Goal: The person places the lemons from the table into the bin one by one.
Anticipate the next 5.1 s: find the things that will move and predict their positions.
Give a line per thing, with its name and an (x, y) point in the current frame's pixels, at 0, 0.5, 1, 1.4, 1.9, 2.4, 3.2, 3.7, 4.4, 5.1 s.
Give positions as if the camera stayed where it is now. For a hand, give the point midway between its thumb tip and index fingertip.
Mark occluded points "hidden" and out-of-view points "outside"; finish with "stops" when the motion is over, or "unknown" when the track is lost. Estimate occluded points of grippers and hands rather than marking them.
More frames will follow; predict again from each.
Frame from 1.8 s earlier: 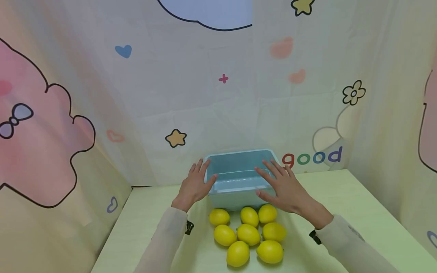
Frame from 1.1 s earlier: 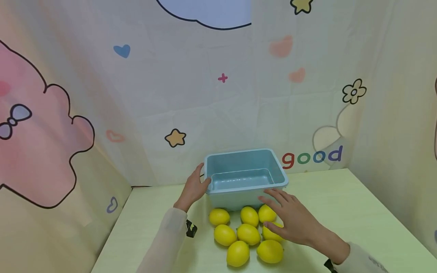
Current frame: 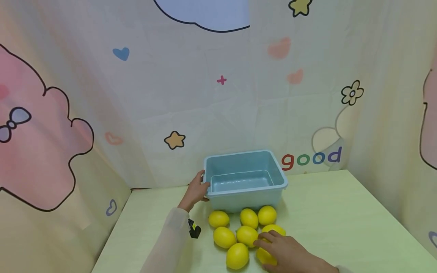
yellow lemon: (268, 255) (264, 258) (264, 258) (266, 257) (268, 252) (270, 227) (261, 191) (253, 172) (247, 156) (246, 152)
right hand: (257, 249) (254, 255) (252, 258) (254, 259) (257, 248) (261, 226) (253, 192) (246, 175) (243, 159) (242, 157)

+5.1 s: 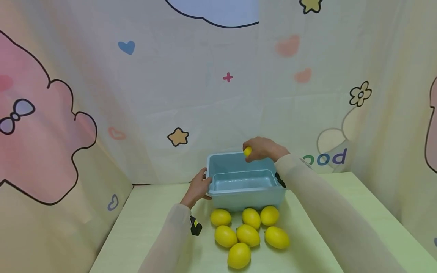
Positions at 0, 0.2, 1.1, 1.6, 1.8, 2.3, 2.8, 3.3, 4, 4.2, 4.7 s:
yellow lemon: (251, 152) (252, 152) (259, 162) (267, 182) stops
right hand: (246, 156) (246, 157) (250, 165) (253, 160) (251, 159) (246, 159) (245, 167) (250, 182) (258, 211) (261, 219) (265, 229)

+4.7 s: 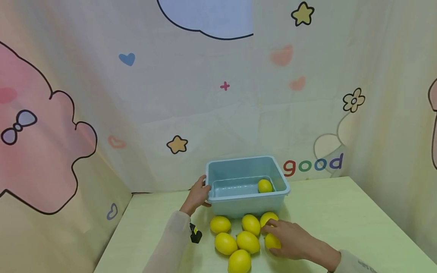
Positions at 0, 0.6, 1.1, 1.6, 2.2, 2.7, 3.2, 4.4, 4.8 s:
yellow lemon: (275, 243) (275, 244) (275, 250) (276, 252) (278, 251) (280, 247) (277, 233) (266, 187) (259, 177)
right hand: (264, 235) (265, 241) (266, 247) (265, 251) (270, 250) (271, 245) (266, 231) (256, 188) (250, 179)

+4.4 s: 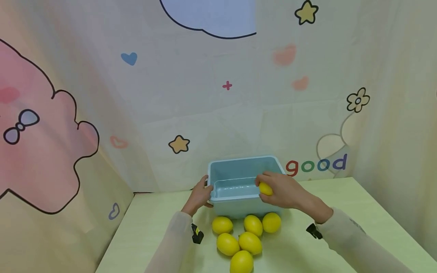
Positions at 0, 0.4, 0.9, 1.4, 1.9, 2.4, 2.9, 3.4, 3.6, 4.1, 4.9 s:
yellow lemon: (269, 188) (262, 177) (258, 164) (252, 158) (251, 158) (252, 162) (252, 167) (251, 169) (252, 170) (252, 175) (260, 193)
right hand: (258, 189) (253, 179) (249, 168) (245, 162) (244, 162) (245, 165) (243, 169) (243, 171) (243, 172) (246, 175) (242, 172)

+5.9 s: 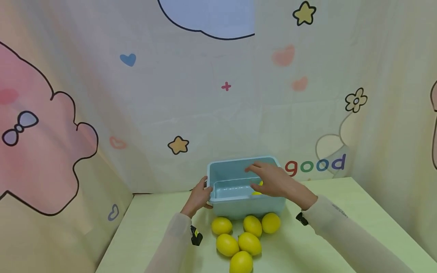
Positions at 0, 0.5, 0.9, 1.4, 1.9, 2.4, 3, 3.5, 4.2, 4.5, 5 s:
yellow lemon: (271, 223) (271, 223) (271, 223) (271, 223) (271, 223) (269, 226) (271, 227) (271, 230) (273, 235) (274, 234) (272, 229)
right hand: (248, 177) (255, 190) (258, 207) (261, 222) (259, 221) (259, 220) (261, 222) (263, 226) (267, 232) (267, 232) (264, 227)

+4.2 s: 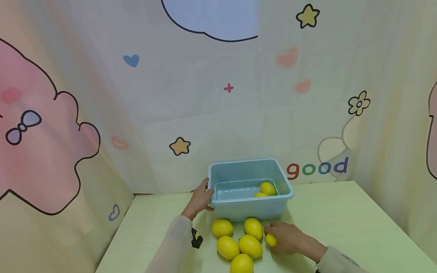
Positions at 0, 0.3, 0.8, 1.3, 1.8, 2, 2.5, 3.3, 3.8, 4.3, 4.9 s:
yellow lemon: (274, 238) (275, 237) (274, 232) (272, 221) (270, 207) (269, 201) (266, 187) (259, 166) (256, 162) (255, 163) (252, 167)
right hand: (268, 235) (269, 234) (265, 230) (263, 220) (260, 206) (260, 201) (257, 188) (251, 168) (250, 165) (249, 165) (246, 168)

